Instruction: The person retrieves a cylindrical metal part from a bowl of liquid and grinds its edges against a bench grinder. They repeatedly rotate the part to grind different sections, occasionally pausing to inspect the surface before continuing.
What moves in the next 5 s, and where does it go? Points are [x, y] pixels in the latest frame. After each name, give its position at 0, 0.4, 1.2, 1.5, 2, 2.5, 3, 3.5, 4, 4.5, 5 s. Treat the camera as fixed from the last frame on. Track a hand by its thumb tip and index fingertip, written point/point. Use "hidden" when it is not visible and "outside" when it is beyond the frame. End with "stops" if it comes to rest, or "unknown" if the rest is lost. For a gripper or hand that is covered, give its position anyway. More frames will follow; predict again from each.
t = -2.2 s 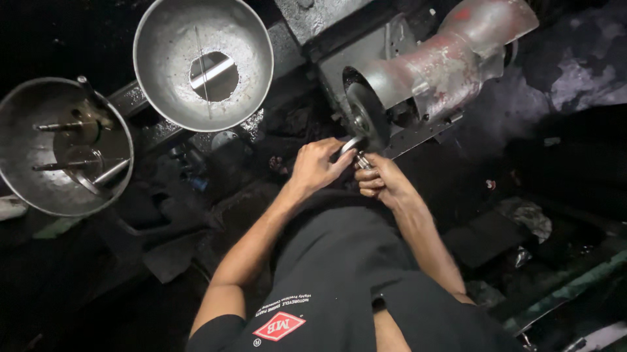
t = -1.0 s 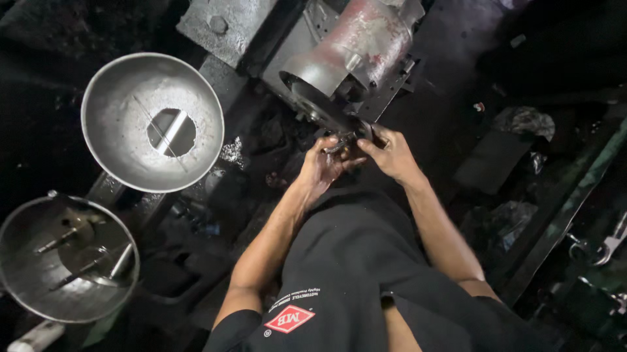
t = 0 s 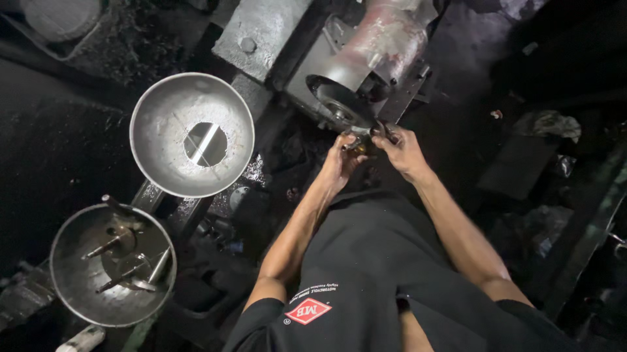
right hand: [375, 140]/[374, 138] [369, 138]/[367, 133] [375, 137]/[374, 131] [365, 131]/[365, 119] [378, 132]/[376, 119] [371, 131]/[371, 122] [370, 131]/[369, 128] [368, 137]/[367, 126] [363, 135]/[364, 128] [378, 136]/[376, 123] [370, 133]/[370, 125]

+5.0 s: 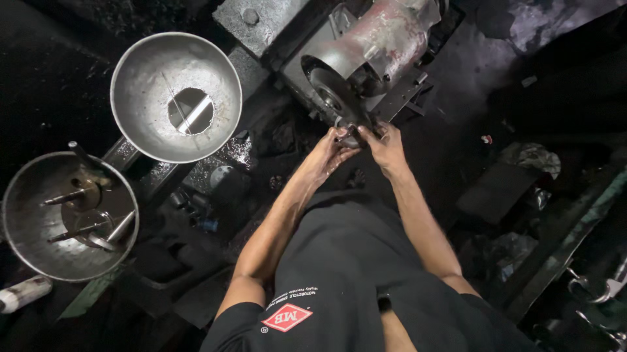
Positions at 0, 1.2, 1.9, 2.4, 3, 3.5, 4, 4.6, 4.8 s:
metal crankshaft half (disc with shaft): [353, 134] [346, 131] [343, 125] [345, 123] [343, 124] [363, 139] [367, 134] [355, 129] [358, 130]
left hand: [335, 127]/[352, 130] [337, 119]/[347, 125] [326, 117]/[342, 122] [334, 114]/[347, 121] [333, 115]/[347, 124] [356, 150]/[357, 134] [354, 128]/[366, 126] [344, 121]/[359, 125] [341, 117]/[355, 122]
right hand: [361, 129]/[362, 122] [358, 131]/[363, 115] [352, 129]/[357, 118] [355, 126]/[358, 114] [353, 128]/[358, 119] [371, 142]/[374, 128] [373, 135]/[378, 123] [365, 132]/[368, 122] [364, 128]/[367, 116]

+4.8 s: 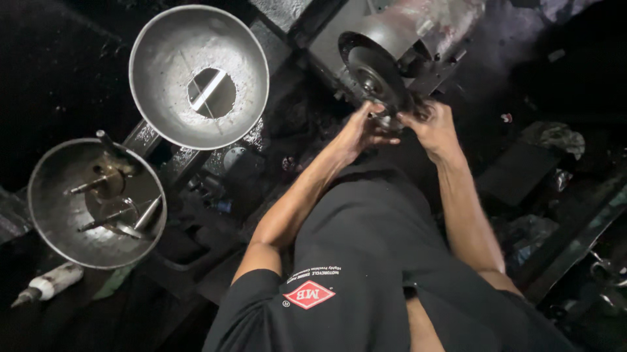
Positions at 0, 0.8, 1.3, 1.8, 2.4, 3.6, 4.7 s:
metal crankshaft half (disc with shaft): [391, 118] [389, 113] [415, 134] stops
left hand: [374, 103]/[387, 109] [372, 103]/[386, 109] [401, 135]/[414, 128] [396, 131]/[406, 125] [399, 128]/[405, 120] [403, 140]/[404, 129] [402, 118]/[416, 125]
right hand: [399, 117]/[402, 104] [397, 116]/[405, 109] [426, 139]/[429, 126] [418, 137]/[421, 120] [420, 138]/[425, 123] [421, 144]/[426, 129] [425, 139]/[426, 120]

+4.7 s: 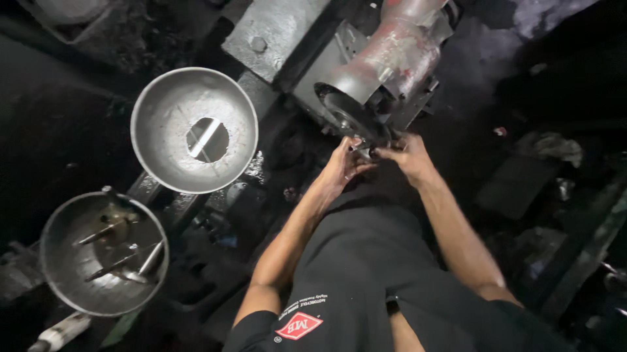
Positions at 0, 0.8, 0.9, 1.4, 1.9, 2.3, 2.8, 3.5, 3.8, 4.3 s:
metal crankshaft half (disc with shaft): [366, 149] [363, 143] [360, 145] [354, 140] [371, 152] [356, 144] [362, 151] [350, 143] [366, 148] [341, 185]
left hand: [355, 139]/[370, 143] [352, 142]/[363, 141] [355, 144]/[363, 145] [347, 139]/[359, 139] [354, 146]/[364, 138] [337, 139]/[347, 144] [346, 147]/[358, 149] [339, 141]/[350, 142] [356, 158]/[358, 148] [311, 185]/[316, 193]
right hand: [379, 154]/[379, 137] [374, 150]/[373, 133] [374, 155]/[374, 136] [365, 146]/[366, 124] [376, 155]/[376, 143] [366, 144]/[369, 141] [372, 154]/[371, 143] [362, 145]/[365, 134] [373, 162]/[372, 150] [360, 198]/[361, 193]

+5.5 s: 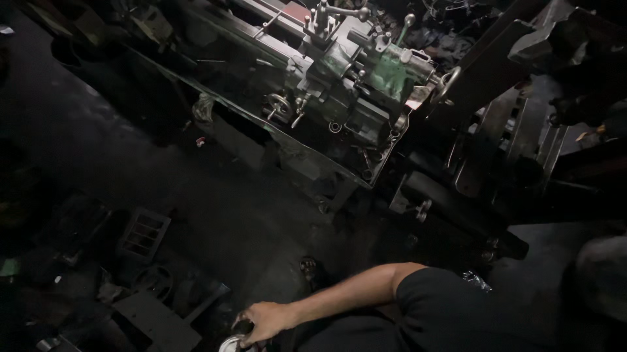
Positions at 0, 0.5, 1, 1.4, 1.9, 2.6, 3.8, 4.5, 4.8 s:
metal crankshaft half (disc with shaft): [233, 343] [231, 339] [212, 335] [206, 349] [199, 331] [188, 335] stops
right hand: [245, 343]/[236, 325] [240, 340]/[234, 316] [224, 335]/[216, 310] [218, 348]/[203, 322] [211, 323]/[204, 312] [195, 337]/[179, 328] [183, 330]/[168, 322] [198, 335]/[180, 322] [189, 328]/[176, 322]

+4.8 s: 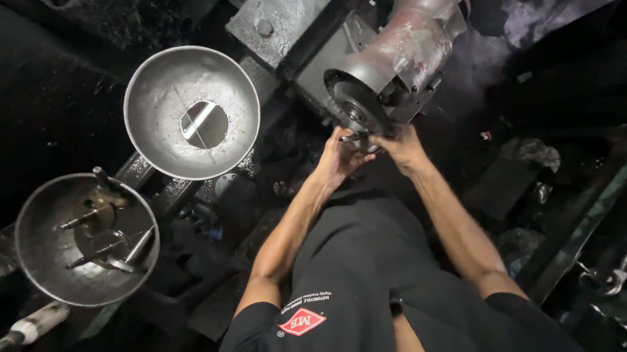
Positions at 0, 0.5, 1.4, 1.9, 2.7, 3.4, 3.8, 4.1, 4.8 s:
metal crankshaft half (disc with shaft): [363, 141] [371, 151] [375, 137] [396, 155] [365, 140] [367, 137] [360, 134] [384, 142] [357, 138]
left hand: [346, 127]/[366, 134] [352, 145]/[371, 146] [341, 136]/[370, 142] [364, 160]/[389, 145] [331, 137]/[365, 143] [328, 135]/[358, 137] [324, 135]/[363, 140] [347, 141]/[375, 146] [318, 137]/[354, 138]
right hand: [372, 142]/[372, 129] [370, 160]/[368, 153] [378, 144]/[382, 139] [401, 164]/[429, 137] [363, 153]/[364, 137] [361, 146]/[359, 132] [359, 148]/[356, 136] [374, 157]/[379, 138] [355, 150]/[352, 143]

